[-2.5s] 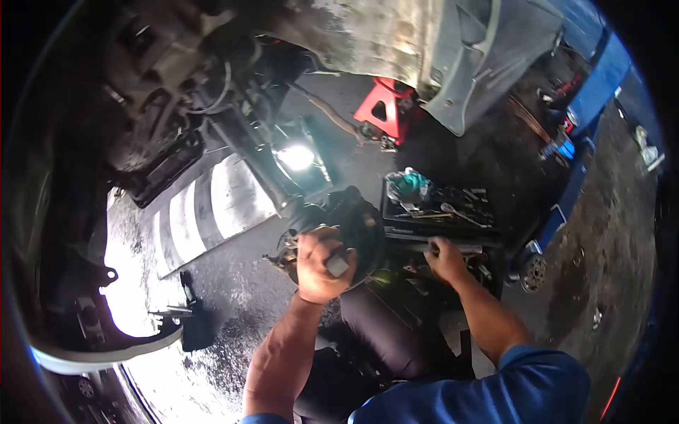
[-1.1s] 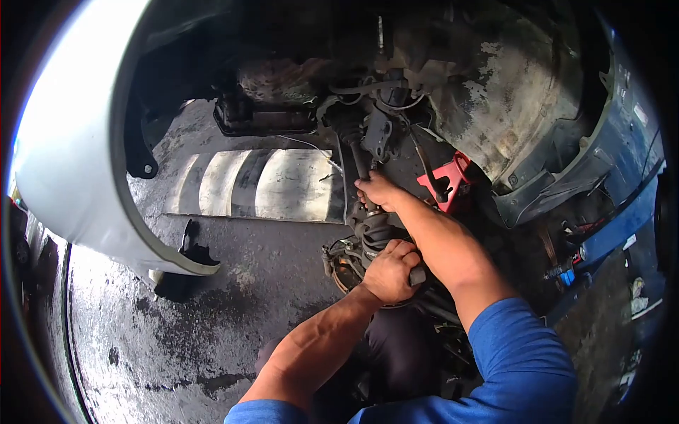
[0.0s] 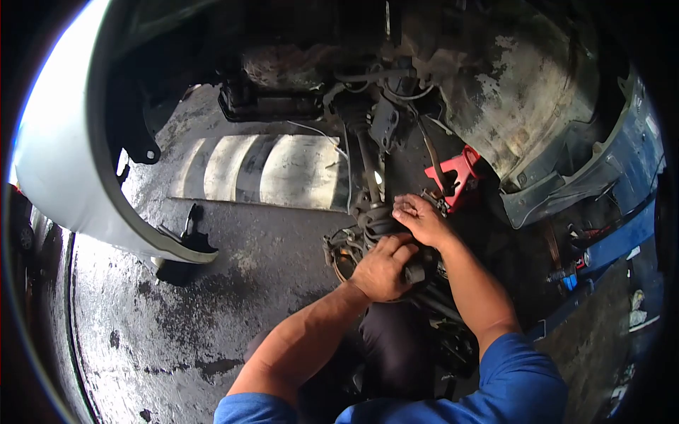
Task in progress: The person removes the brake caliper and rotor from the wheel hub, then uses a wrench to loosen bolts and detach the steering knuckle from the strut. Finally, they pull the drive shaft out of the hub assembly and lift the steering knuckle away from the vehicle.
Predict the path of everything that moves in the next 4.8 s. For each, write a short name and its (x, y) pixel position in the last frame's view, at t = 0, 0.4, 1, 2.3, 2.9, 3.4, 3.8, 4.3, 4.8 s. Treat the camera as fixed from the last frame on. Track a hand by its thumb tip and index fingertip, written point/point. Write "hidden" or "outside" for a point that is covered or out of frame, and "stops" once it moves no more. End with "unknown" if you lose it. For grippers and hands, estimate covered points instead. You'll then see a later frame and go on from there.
steering knuckle and wheel hub assembly: (373, 252) (379, 257) (379, 257) (370, 257) (367, 262) (365, 263) (366, 261) (386, 262) (398, 258)
left hand: (409, 280)/(416, 245) (337, 237)/(330, 210) (338, 309)/(334, 283) (327, 316)/(323, 294) (322, 318)/(320, 301) (309, 319)/(309, 308) (319, 321)/(313, 297) (351, 311)/(347, 277) (353, 300)/(349, 269)
right hand: (395, 211)/(396, 197) (415, 213)/(414, 203) (399, 197)/(399, 191) (375, 160)/(363, 185) (370, 161)/(360, 181) (368, 162)/(367, 181) (370, 168)/(369, 187) (378, 186)/(381, 185) (405, 266)/(413, 236)

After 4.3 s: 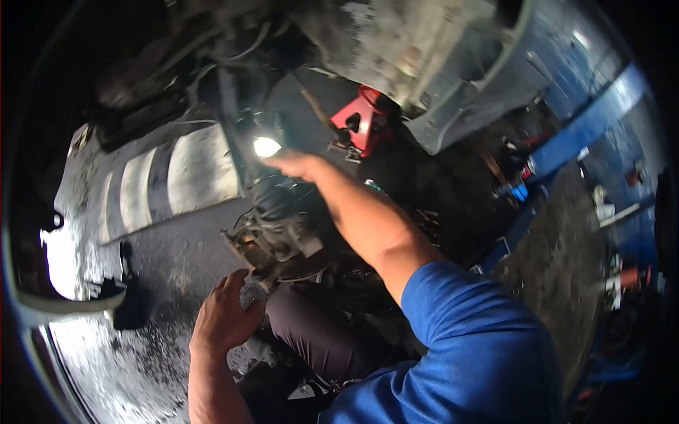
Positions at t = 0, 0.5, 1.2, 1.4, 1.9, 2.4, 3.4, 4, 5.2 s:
steering knuckle and wheel hub assembly: (278, 240) (289, 231) (280, 235) (281, 235) (282, 234) (280, 236) (270, 243) (270, 243) hidden
left hand: (259, 305)/(244, 269) (263, 291)/(249, 259) (271, 285)/(256, 255) (271, 286)/(257, 255) (267, 287)/(257, 253) (265, 282)/(254, 263) (266, 326)/(248, 290) (235, 388)/(199, 347) (208, 398)/(175, 374)
right hand: (258, 159)/(267, 156) (292, 240)/(294, 202) (292, 263)/(291, 215) (292, 262)/(291, 215) (292, 261)/(292, 218) (306, 262)/(311, 230) (307, 214)/(305, 196) (217, 157)/(213, 135) (199, 285)/(170, 261)

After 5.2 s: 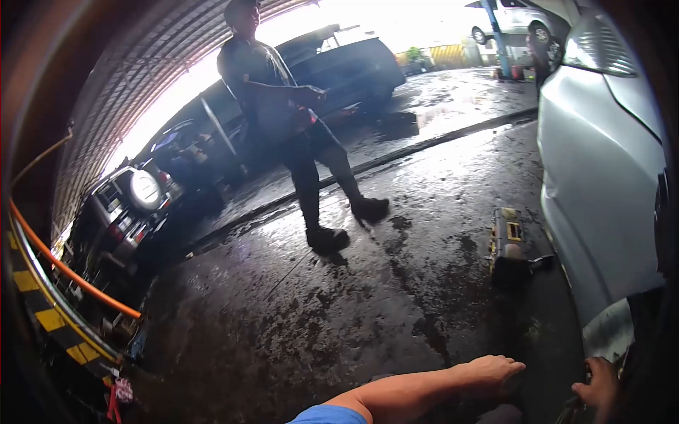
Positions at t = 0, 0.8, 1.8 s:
left hand: (501, 392)/(520, 362) (518, 402)/(539, 375) (498, 406)/(523, 378)
right hand: (577, 389)/(593, 361) outside/(587, 421) unknown

